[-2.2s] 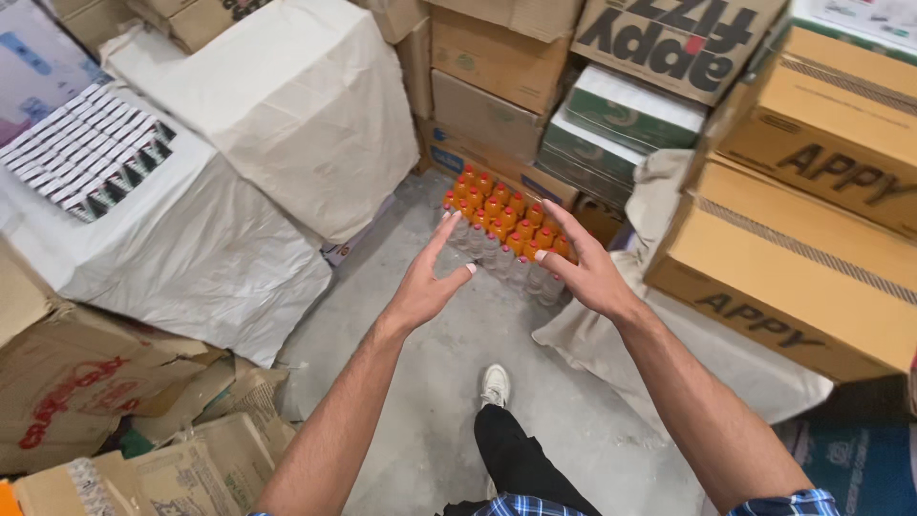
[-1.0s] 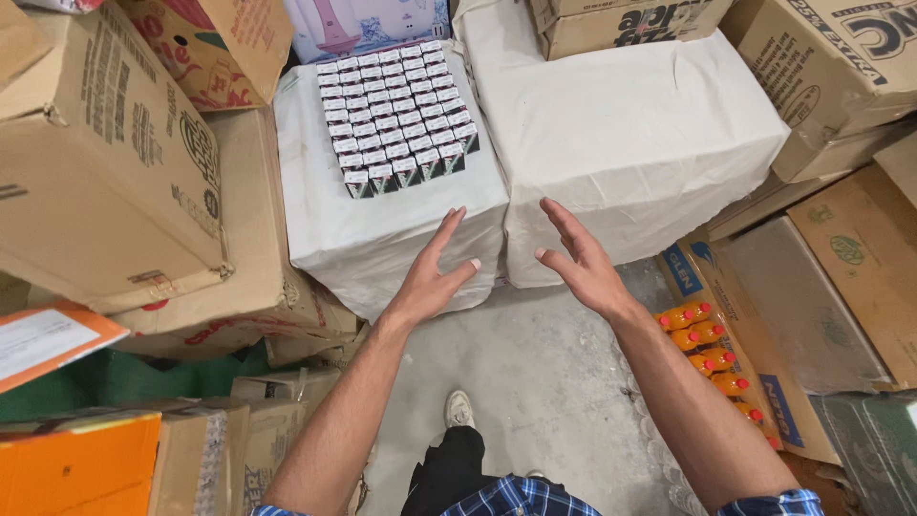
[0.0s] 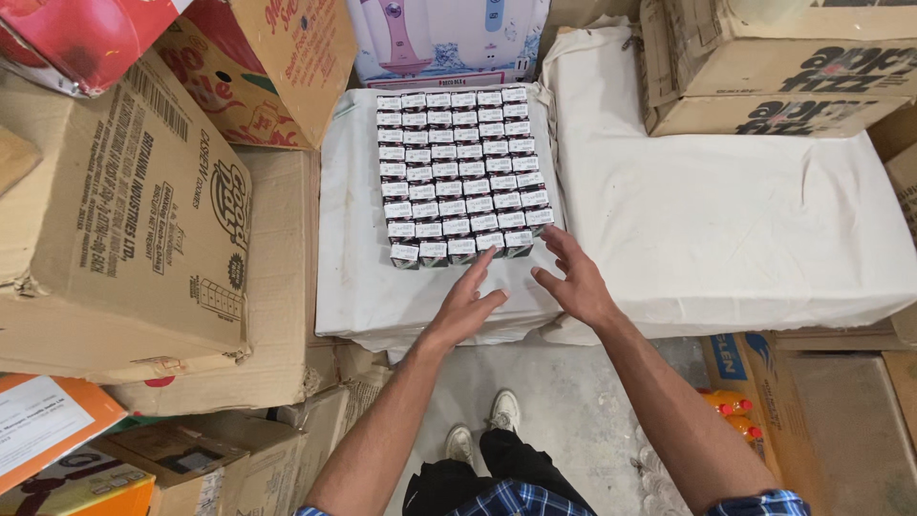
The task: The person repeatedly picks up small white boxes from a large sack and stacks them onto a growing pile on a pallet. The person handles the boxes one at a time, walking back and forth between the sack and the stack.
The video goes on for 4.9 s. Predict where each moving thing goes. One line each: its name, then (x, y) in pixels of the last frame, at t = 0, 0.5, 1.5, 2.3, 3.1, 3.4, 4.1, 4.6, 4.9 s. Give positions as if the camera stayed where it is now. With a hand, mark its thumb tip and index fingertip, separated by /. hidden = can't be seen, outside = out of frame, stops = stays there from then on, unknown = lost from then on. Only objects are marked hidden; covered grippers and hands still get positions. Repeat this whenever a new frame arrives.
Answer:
small black drink carton with white top: (519, 241) (520, 250) (586, 305) outside outside outside outside outside outside
left hand: (507, 296)/(496, 247) (525, 288)/(505, 249) (561, 343)/(563, 283) outside outside outside unknown
right hand: (534, 273)/(546, 226) (530, 265)/(524, 237) (587, 330)/(610, 292) outside outside outside unknown

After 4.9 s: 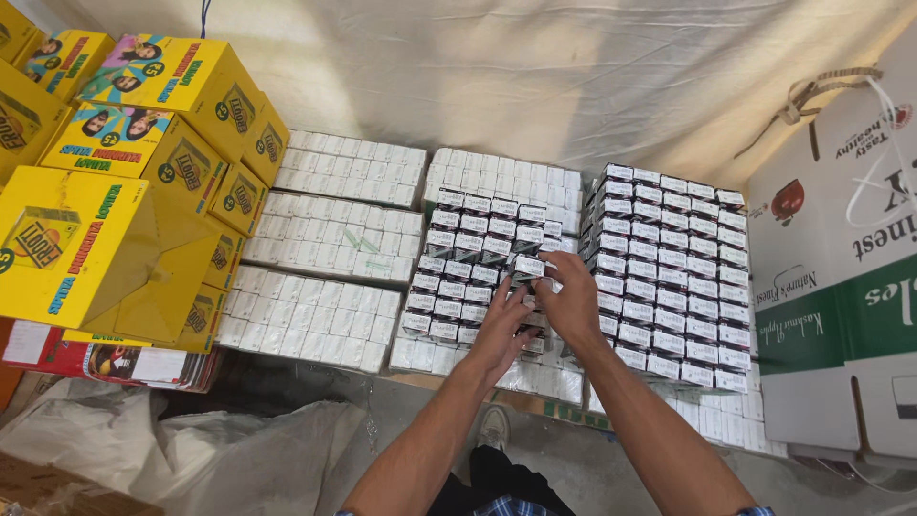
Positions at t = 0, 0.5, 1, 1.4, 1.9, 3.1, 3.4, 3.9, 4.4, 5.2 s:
small black drink carton with white top: (527, 268) (527, 250) (506, 250) stops
left hand: (533, 305)/(507, 280) (533, 284)/(512, 263) (481, 280)/(479, 236) (353, 344)/(323, 288) outside unknown
right hand: (541, 281)/(540, 253) (538, 270)/(540, 242) (530, 249)/(534, 213) (412, 283)/(402, 230) outside unknown

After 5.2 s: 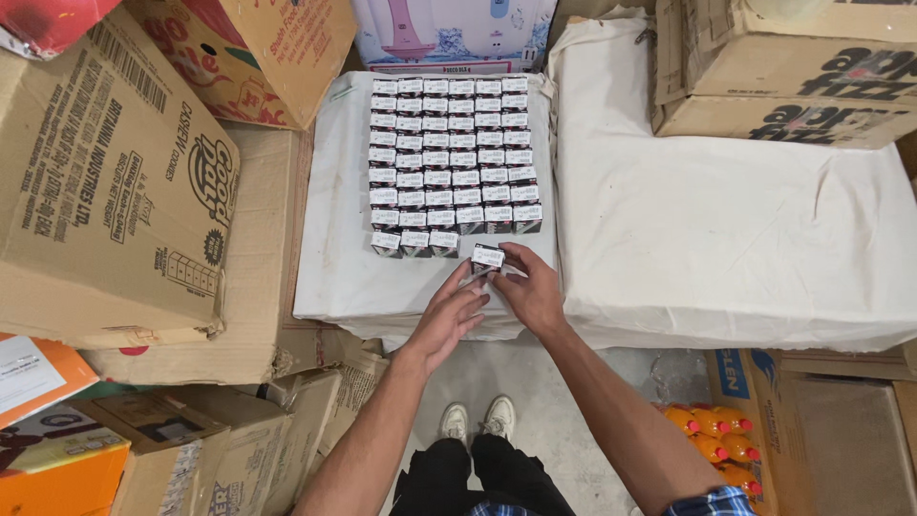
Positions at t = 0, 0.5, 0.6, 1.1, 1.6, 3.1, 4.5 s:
small black drink carton with white top: (487, 259) (585, 326) (614, 369) outside outside hidden hidden
left hand: (480, 294)/(466, 260) (532, 336)/(557, 303) (554, 371)/(585, 335) outside outside unknown
right hand: (491, 279)/(499, 247) (585, 351)/(615, 309) (611, 391)/(648, 351) outside outside unknown

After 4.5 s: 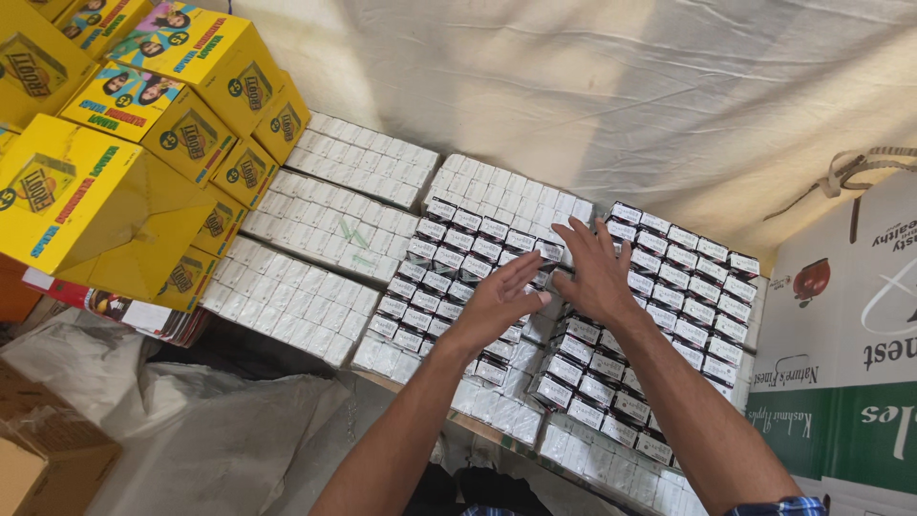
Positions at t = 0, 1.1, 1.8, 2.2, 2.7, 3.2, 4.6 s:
small black drink carton with white top: (549, 252) (520, 283) stops
left hand: (549, 301)/(536, 247) (180, 483)/(145, 423) outside outside unknown
right hand: (558, 275)/(553, 226) (258, 412)/(234, 342) outside outside outside unknown

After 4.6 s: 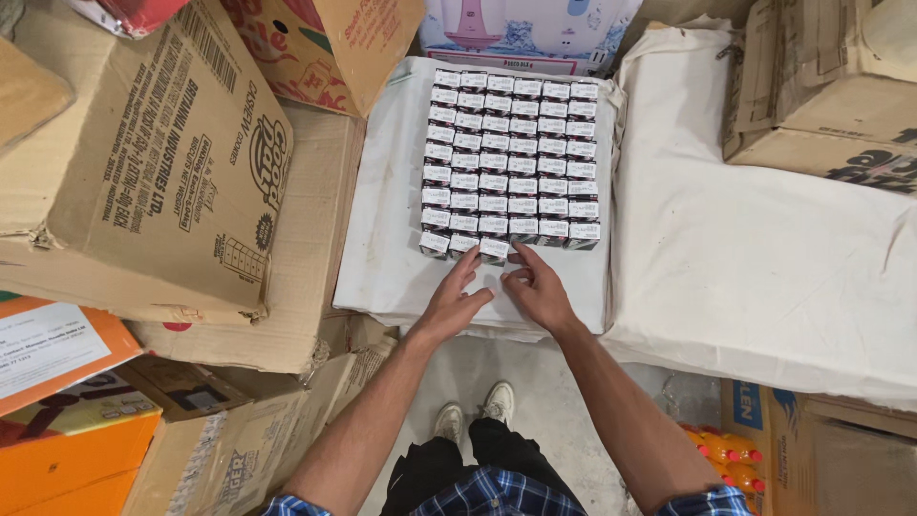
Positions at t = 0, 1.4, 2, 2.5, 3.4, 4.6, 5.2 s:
small black drink carton with white top: (493, 251) (626, 347) outside outside outside hidden hidden
left hand: (491, 294)/(478, 247) (582, 359)/(599, 332) outside outside outside outside outside
right hand: (504, 279)/(515, 244) (615, 367)/(647, 343) outside outside outside outside outside

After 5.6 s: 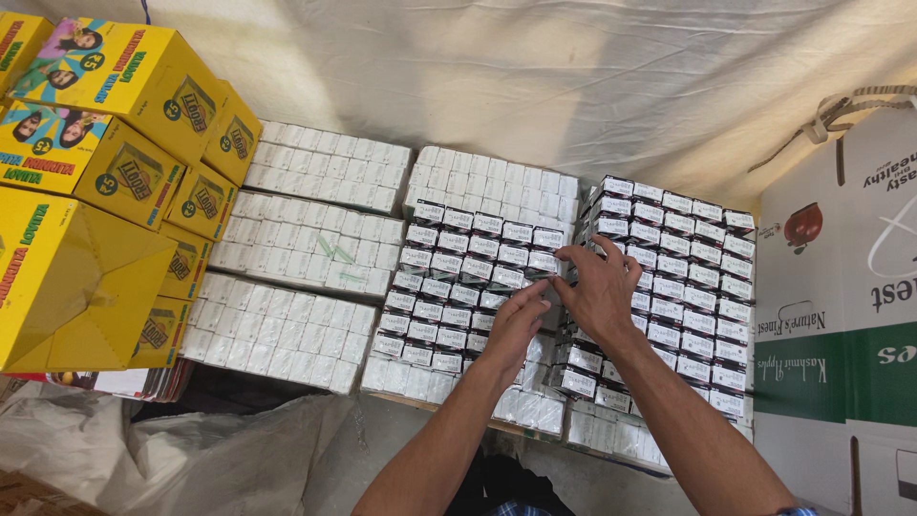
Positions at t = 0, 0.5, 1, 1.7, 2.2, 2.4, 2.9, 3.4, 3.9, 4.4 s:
small black drink carton with white top: (543, 264) (523, 281) (523, 281) hidden hidden hidden hidden hidden hidden hidden
left hand: (549, 303)/(547, 277) (526, 325)/(512, 273) (437, 390)/(405, 309) outside outside outside unknown
right hand: (559, 277)/(558, 256) (570, 277)/(571, 246) (514, 312)/(499, 255) outside outside outside outside unknown

